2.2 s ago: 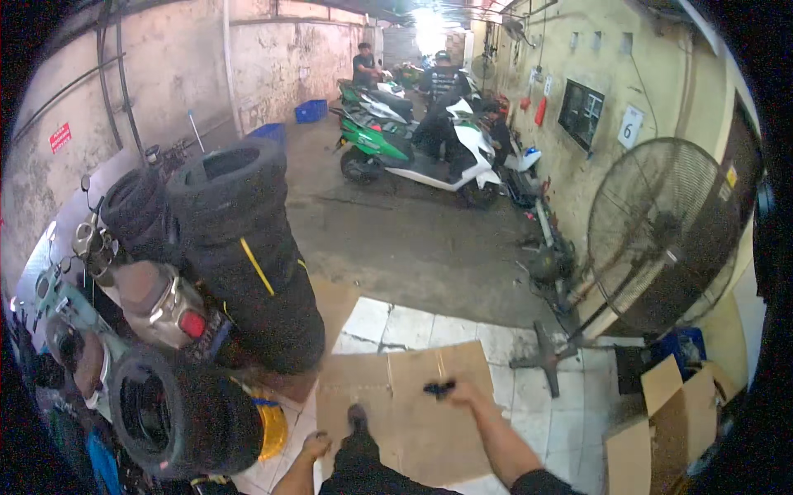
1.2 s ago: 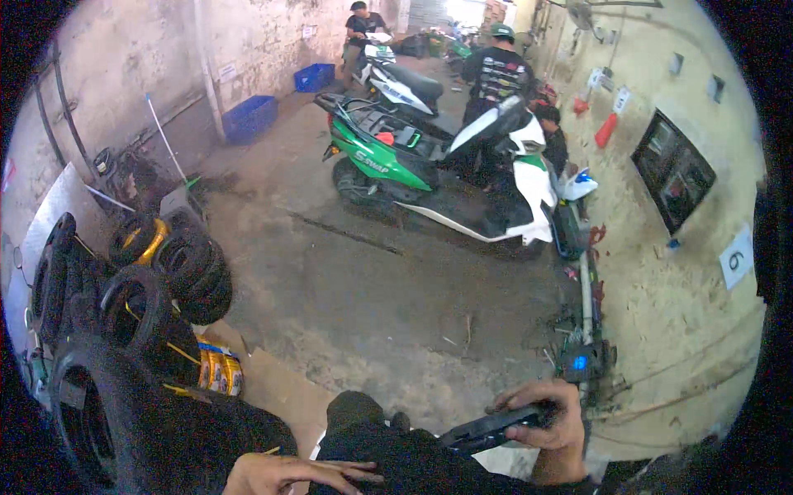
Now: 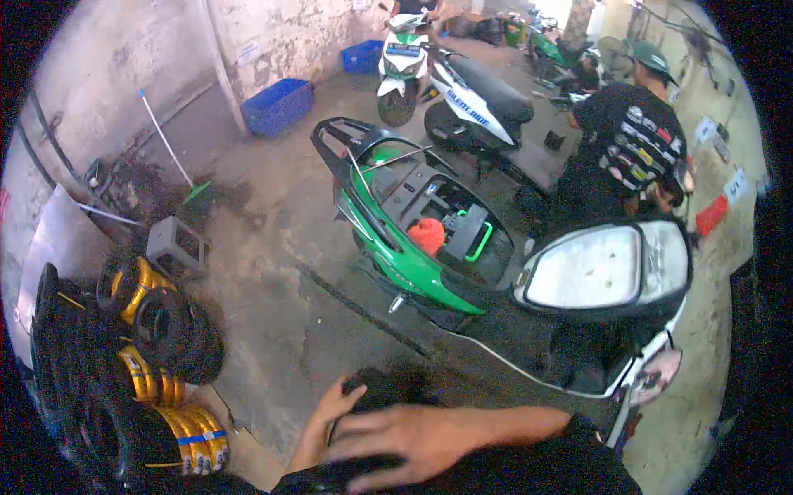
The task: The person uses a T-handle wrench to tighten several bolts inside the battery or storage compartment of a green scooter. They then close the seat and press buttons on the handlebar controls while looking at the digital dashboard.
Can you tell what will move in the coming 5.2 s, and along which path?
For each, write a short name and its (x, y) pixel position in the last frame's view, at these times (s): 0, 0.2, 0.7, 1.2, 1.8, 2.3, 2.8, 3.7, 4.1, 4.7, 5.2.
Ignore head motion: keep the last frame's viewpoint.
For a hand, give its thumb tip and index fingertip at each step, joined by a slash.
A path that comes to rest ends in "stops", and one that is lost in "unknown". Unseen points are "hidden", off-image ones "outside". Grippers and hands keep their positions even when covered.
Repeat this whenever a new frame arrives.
metal T-handle wrench: (375, 166) (375, 166) (375, 166) (395, 156) (468, 135) (455, 134) (449, 141) (445, 133) (451, 139) (459, 141) (465, 146)
left hand: (367, 390)/(356, 377) (376, 381)/(366, 374) (368, 175)/(343, 167) (386, 159)/(382, 151) (408, 144)/(403, 147) (424, 224)/(417, 218) (430, 211)/(428, 201) (426, 216)/(418, 208) (404, 185)/(395, 182) (428, 153)/(424, 146) (443, 166)/(441, 156)
right hand: (363, 478)/(328, 451) (425, 331)/(428, 319) (504, 358)/(508, 353) (496, 216)/(499, 208) (460, 134)/(459, 133) (447, 136)/(450, 136) (442, 147)/(440, 140) (440, 139)/(439, 133) (443, 144)/(451, 144) (450, 143)/(455, 144) (458, 145)/(463, 147)

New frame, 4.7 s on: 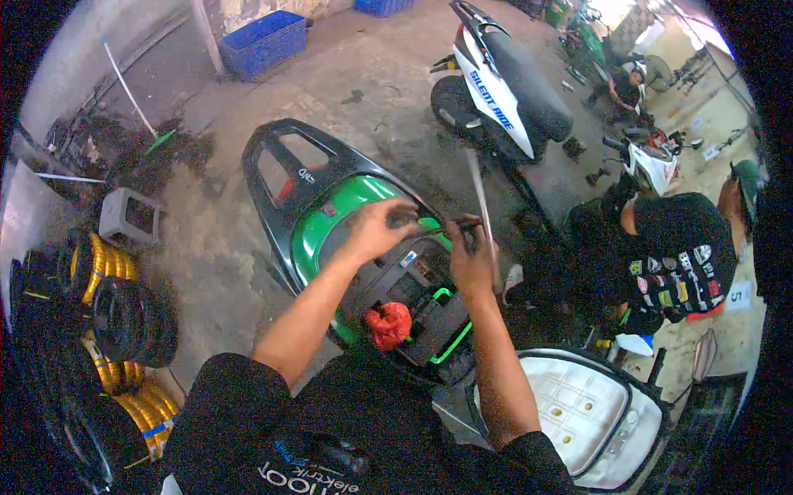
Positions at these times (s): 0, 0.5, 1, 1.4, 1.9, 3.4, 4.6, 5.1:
metal T-handle wrench: (468, 223) (475, 226) (467, 225) (464, 226) (464, 224) (461, 207) (460, 214) (461, 221)
left hand: (415, 225)/(412, 206) (433, 241)/(434, 220) (423, 236)/(429, 224) (425, 236)/(429, 224) (424, 237)/(427, 224) (449, 235)/(443, 214) (449, 224)/(445, 224) (455, 227)/(450, 226)
right hand: (453, 225)/(462, 221) (465, 227)/(472, 225) (453, 225)/(460, 220) (451, 228)/(455, 224) (451, 227)/(458, 221) (473, 199)/(490, 211) (469, 200)/(483, 190) (480, 211)/(474, 190)

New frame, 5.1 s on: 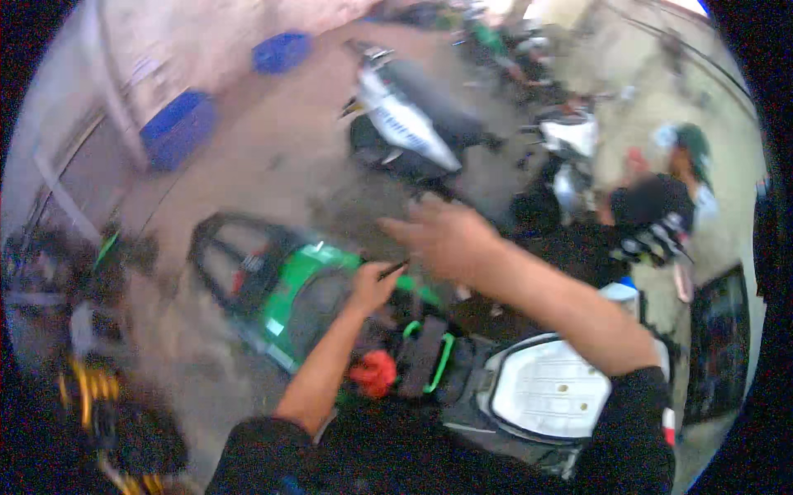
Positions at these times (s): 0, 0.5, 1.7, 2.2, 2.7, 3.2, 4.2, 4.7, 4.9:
metal T-handle wrench: (399, 266) (391, 268) (378, 258) (386, 263) (364, 261) (384, 263) (379, 266) (371, 266) (381, 265)
left hand: (397, 271)/(392, 270) (391, 276)/(388, 282) (384, 278)/(379, 282) (388, 275)/(383, 282) (375, 277)/(367, 282) (383, 280)/(376, 282) (316, 290)/(308, 269) stops
right hand: (411, 255)/(400, 237) (401, 262)/(401, 228) (389, 246)/(399, 237) (395, 250)/(389, 238) (378, 269)/(394, 253) (394, 245)/(405, 238) (380, 244)/(393, 228) (389, 255)/(385, 233) (388, 231)/(394, 215)

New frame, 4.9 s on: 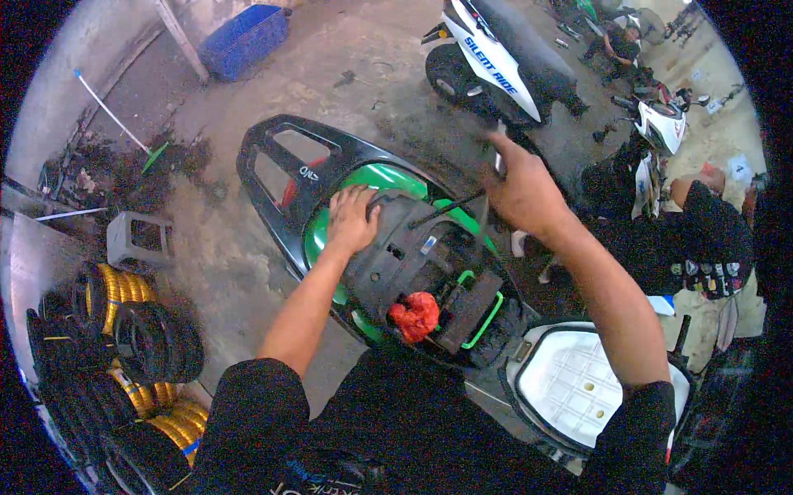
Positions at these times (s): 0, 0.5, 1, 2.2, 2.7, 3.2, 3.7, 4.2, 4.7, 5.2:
metal T-handle wrench: (466, 200) (465, 202) (457, 207) (468, 201) (461, 219) (445, 294) (413, 329) (399, 294) (383, 283) (420, 285)
left hand: (376, 209)/(371, 189) (381, 211)/(373, 190) (383, 211)/(374, 190) (377, 216)/(367, 194) (379, 214)/(370, 192) (380, 215)/(372, 190) (377, 216)/(368, 192) (373, 291)/(372, 273) (363, 281)/(364, 270) (392, 288)/(394, 277)
right hand: (483, 164)/(491, 148) (492, 181)/(495, 168) (504, 199)/(484, 173) (468, 202)/(456, 178) (480, 213)/(483, 206) (470, 296)/(462, 276) (421, 341)/(410, 319) (383, 309)/(399, 287) (385, 308)/(383, 282) (406, 291)/(420, 285)

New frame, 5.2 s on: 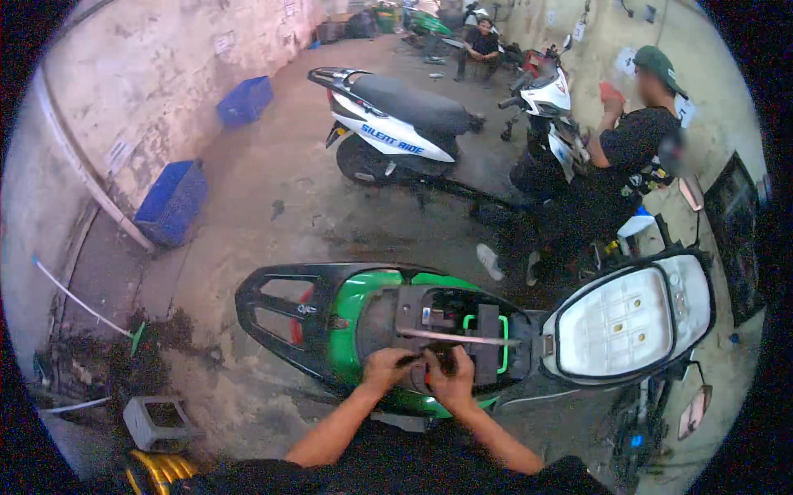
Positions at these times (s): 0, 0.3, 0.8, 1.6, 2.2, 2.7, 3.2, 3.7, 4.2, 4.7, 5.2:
metal T-handle wrench: (436, 348) (435, 368) (437, 367) (447, 365) (445, 374) (453, 374) (434, 362) (429, 342) (439, 325) (418, 335) (397, 345)
left hand: (416, 363)/(413, 354) (412, 374)/(422, 361) (414, 365)/(425, 339) (418, 364)/(436, 357) (419, 372)/(439, 364) (418, 373)/(436, 362) (413, 367)/(426, 362) (416, 351)/(422, 349) (417, 349)/(421, 351) (420, 346)/(434, 339) (414, 349)/(421, 349)
right hand: (429, 358)/(437, 348) (423, 372)/(445, 361) (426, 366)/(440, 356) (423, 365)/(451, 360) (431, 366)/(458, 361) (432, 371)/(452, 365) (424, 362)/(465, 366) (428, 351)/(444, 352) (403, 349)/(411, 331) (457, 314)/(469, 315) (389, 339)/(385, 309)

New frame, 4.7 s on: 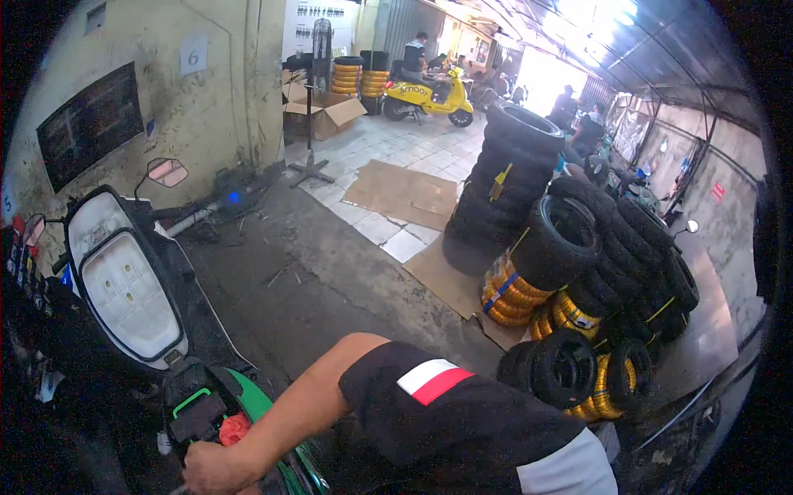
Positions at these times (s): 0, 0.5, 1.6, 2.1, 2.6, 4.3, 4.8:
metal T-handle wrench: (225, 480) (245, 490) (223, 460) (261, 339) (254, 262) (204, 313) (214, 300)
crumpled black cloth: (186, 385) (186, 385) (186, 385) (186, 385) (184, 376) outside outside
left hand: (244, 466)/(231, 459) (248, 469)/(247, 463) (256, 461)/(254, 462) (233, 400)/(211, 400) (199, 371)/(174, 374) (196, 386)/(191, 388) (201, 381)/(200, 389)
right hand: (185, 463)/(178, 453) outside (210, 471)/(205, 454) (256, 318)/(269, 319) (253, 243)/(262, 244) (204, 307)/(208, 299) (215, 287)/(220, 283)

